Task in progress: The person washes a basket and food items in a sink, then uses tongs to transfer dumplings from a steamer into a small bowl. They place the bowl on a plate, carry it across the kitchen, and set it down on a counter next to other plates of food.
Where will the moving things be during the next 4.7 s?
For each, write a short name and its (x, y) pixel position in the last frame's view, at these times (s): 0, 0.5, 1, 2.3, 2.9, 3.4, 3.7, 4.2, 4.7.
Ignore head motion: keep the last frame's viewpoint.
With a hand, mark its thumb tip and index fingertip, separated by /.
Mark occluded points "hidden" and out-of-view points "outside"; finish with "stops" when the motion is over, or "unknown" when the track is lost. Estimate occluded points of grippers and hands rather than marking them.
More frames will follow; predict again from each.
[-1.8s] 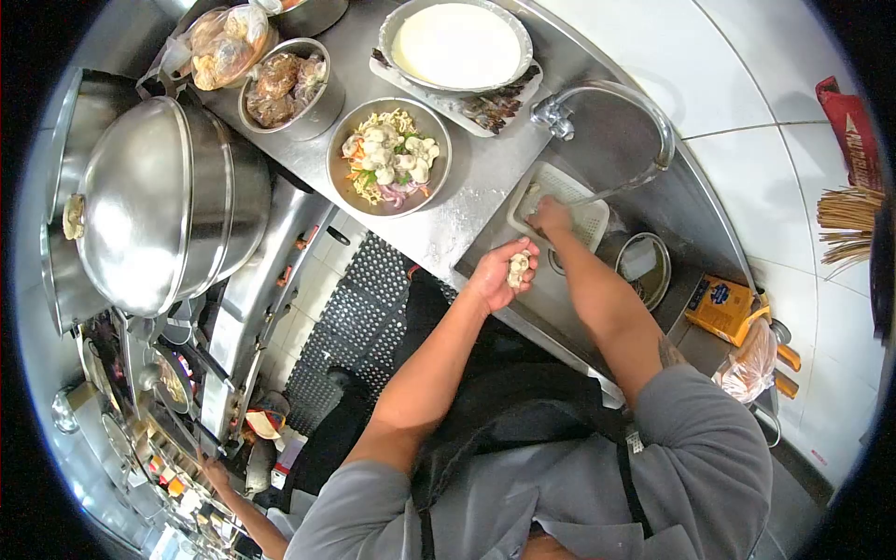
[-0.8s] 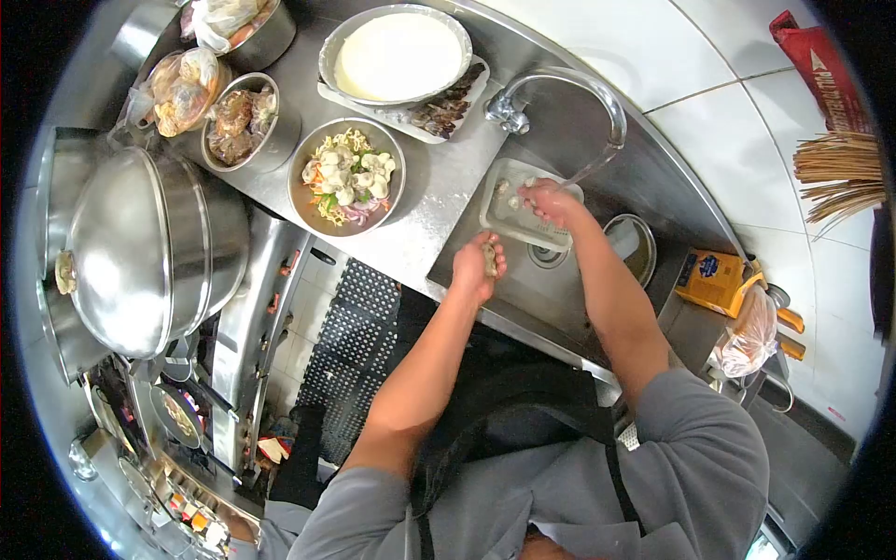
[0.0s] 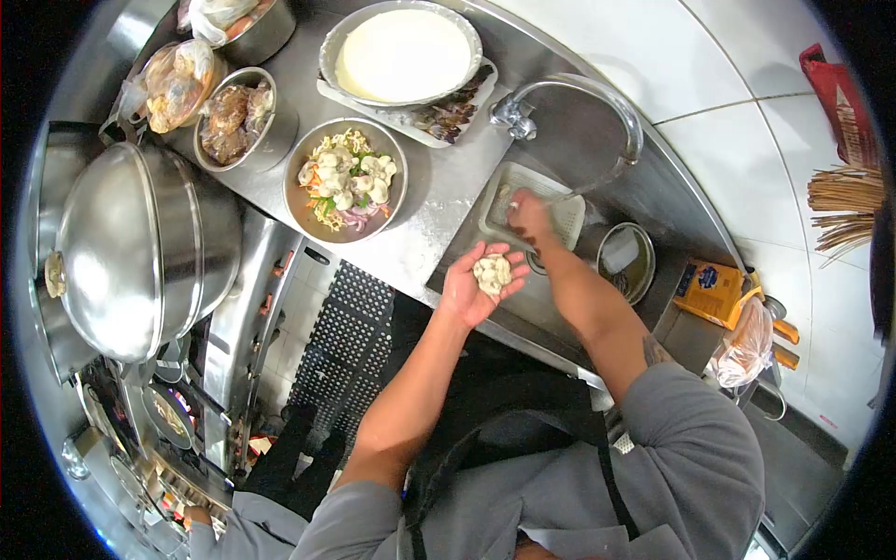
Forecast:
cream rectangular plastic strainer basket: (533, 207) (533, 207) (533, 207) (533, 207) (533, 207) (533, 207) (533, 207) (528, 208) (548, 307)
handful of pale food pieces: (491, 274) (494, 276) (494, 273) (571, 203) (534, 230) (521, 245) (479, 253) (343, 192) hidden
left hand: (481, 241)/(506, 246) (482, 241)/(512, 251) (481, 238)/(508, 250) (569, 177)/(573, 180) (533, 201)/(548, 208) (517, 214)/(532, 221) (473, 210)/(492, 220) (343, 228)/(333, 215) (550, 132)/(539, 124)
right hand: (513, 209)/(515, 198) (505, 203)/(509, 189) (516, 202)/(515, 197) (576, 177)/(564, 177) (577, 203)/(572, 190) (555, 200)/(550, 191) (529, 233)/(528, 228) (553, 241)/(545, 243) (591, 324)/(595, 312)

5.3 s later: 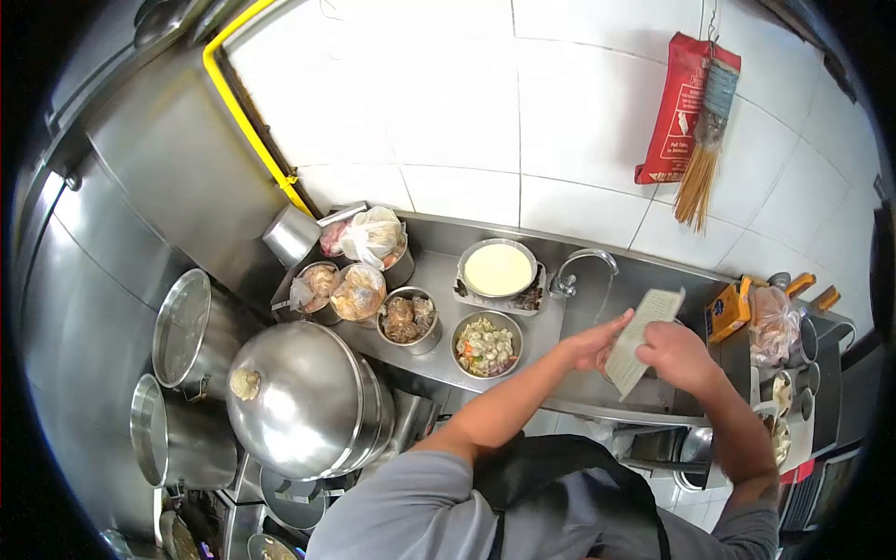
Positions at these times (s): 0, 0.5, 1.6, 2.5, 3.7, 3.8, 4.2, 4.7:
cream rectangular plastic strainer basket: (643, 340) (342, 117) hidden hidden hidden hidden hidden hidden
steel bowl of chopped vegetables: (487, 344) (487, 344) (693, 525) hidden hidden hidden hidden hidden
left hand: (632, 315)/(641, 332) (375, 135)/(298, 119) (678, 327)/(680, 298) outside outside unknown
right hand: (652, 358)/(653, 354) (558, 331)/(562, 311) outside/(669, 559) unknown

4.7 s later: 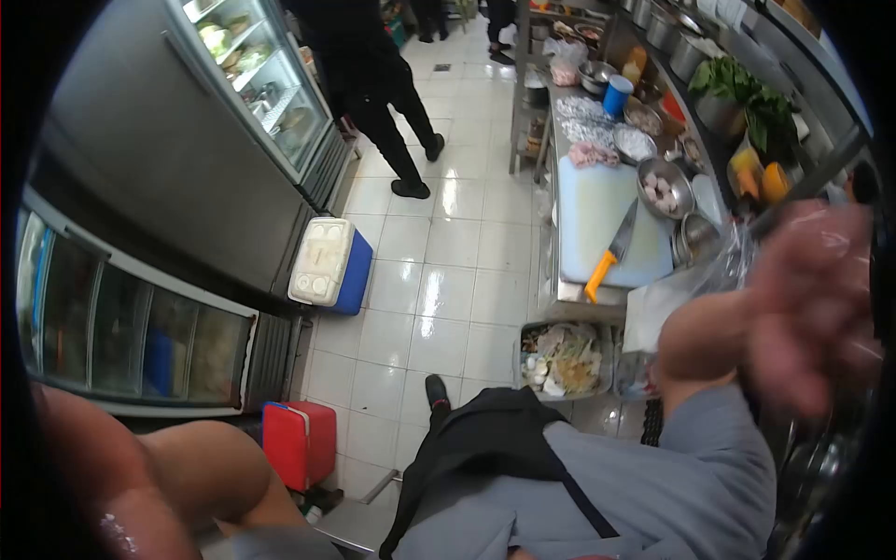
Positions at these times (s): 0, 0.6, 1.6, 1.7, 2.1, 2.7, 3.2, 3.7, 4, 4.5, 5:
right hand: (718, 383)/(742, 369) outside (564, 293)/(575, 300) (536, 336)/(557, 339) (512, 360)/(510, 367) (389, 396)/(390, 400) (333, 332)/(326, 340) (375, 356)/(376, 364) (365, 348)/(365, 358) (358, 350)/(360, 358) (418, 418)/(414, 422)

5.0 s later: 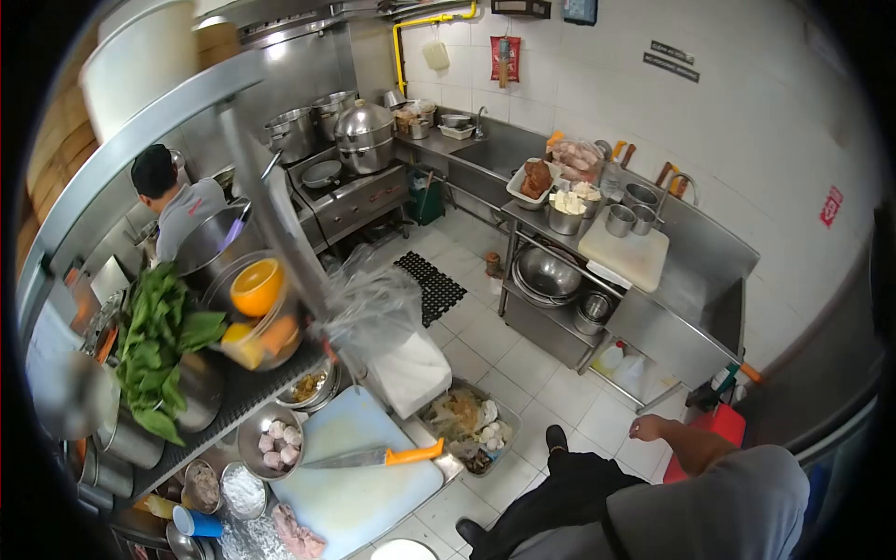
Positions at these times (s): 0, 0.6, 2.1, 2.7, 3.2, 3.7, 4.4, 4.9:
white plate: (403, 552) (523, 383) (450, 147) (442, 141) stops
domed steel steamer lid: (363, 120) (363, 120) (363, 120) (367, 123) (359, 93) (312, 104) stops
long tongs with wooden handles: hidden hidden (426, 192) (426, 192) (426, 192) (429, 191) (424, 176) (422, 114)
left hand: (396, 529)/(399, 521) (522, 413)/(515, 405) (359, 225)/(354, 230) (363, 103)/(360, 103) (358, 75)/(355, 75) (311, 86)/(306, 87) (378, 121)/(381, 121) (408, 98)/(404, 94)
right hand: (630, 437)/(632, 435) (537, 350)/(522, 340) (454, 142)/(459, 146) (451, 140)/(456, 145) (424, 147)/(426, 149) (425, 173)/(439, 173) (416, 161)/(420, 160) (405, 113)/(407, 108)

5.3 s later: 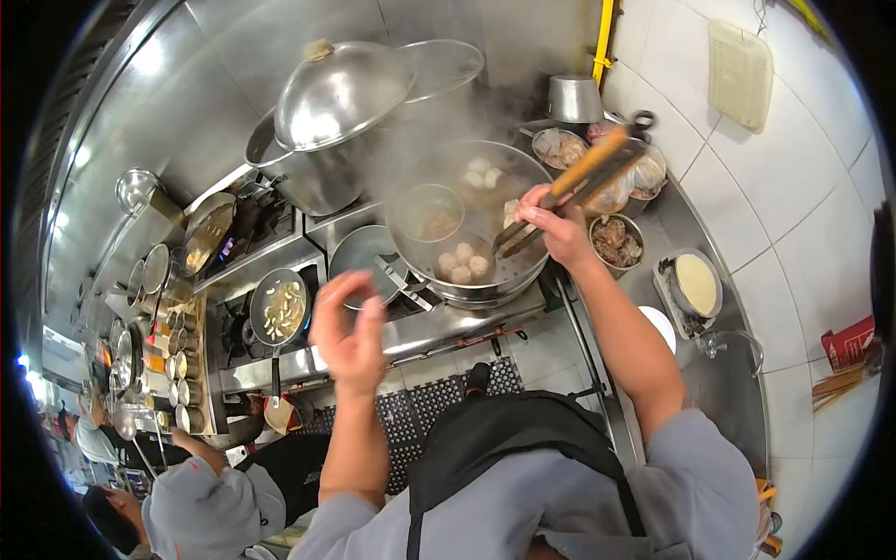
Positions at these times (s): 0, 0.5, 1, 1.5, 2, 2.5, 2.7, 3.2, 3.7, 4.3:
long tongs with wooden handles: (577, 182) (508, 173) (523, 146) (683, 161) (734, 365) (754, 398) (754, 403) (754, 412) (688, 381) (577, 330)
small dark steamer basket with four dumplings: (463, 263) (463, 263) (461, 250) (523, 222) (658, 344) (670, 347) (651, 345) (656, 346) (665, 347) (687, 342)
left hand: (378, 304)/(363, 280) (311, 394)/(302, 385) (368, 314)/(359, 300) (495, 257)/(485, 216) (643, 362)/(658, 329) (646, 358)/(657, 326) (653, 331)/(651, 291) (664, 336)/(669, 284) (670, 333)/(678, 298) (643, 358)/(645, 320)
right hand: (532, 213)/(533, 212) (481, 209)/(488, 210) (484, 180)/(491, 186) (613, 173)/(623, 187) (718, 347)/(720, 355) (750, 377)/(749, 380) (752, 386)/(750, 388) (757, 395)/(752, 396) unknown

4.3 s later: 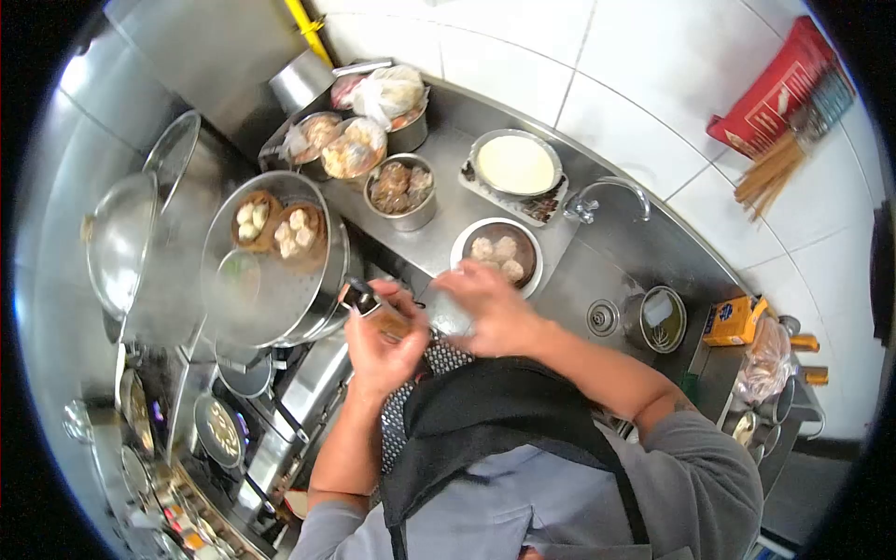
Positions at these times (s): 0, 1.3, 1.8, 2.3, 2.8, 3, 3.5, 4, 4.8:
long tongs with wooden handles: (381, 315) (333, 385) (300, 399) (310, 396) (314, 394) (314, 396) (324, 383) (649, 243) (687, 291)
left hand: (425, 325)/(392, 287) (353, 376)/(318, 361) (320, 385)/(279, 377) (327, 383)/(289, 374) (334, 381)/(293, 371) (334, 382)/(294, 371) (354, 372)/(316, 358) (485, 269)/(462, 244) (504, 292)/(493, 268)
right hand: (456, 338)/(450, 288) (488, 266)/(490, 227) (491, 265)/(496, 222) (517, 267)/(526, 223) (507, 282)/(516, 264) (505, 280)/(519, 265) (482, 296)/(490, 267) (596, 260)/(596, 269) (649, 294)/(650, 301)

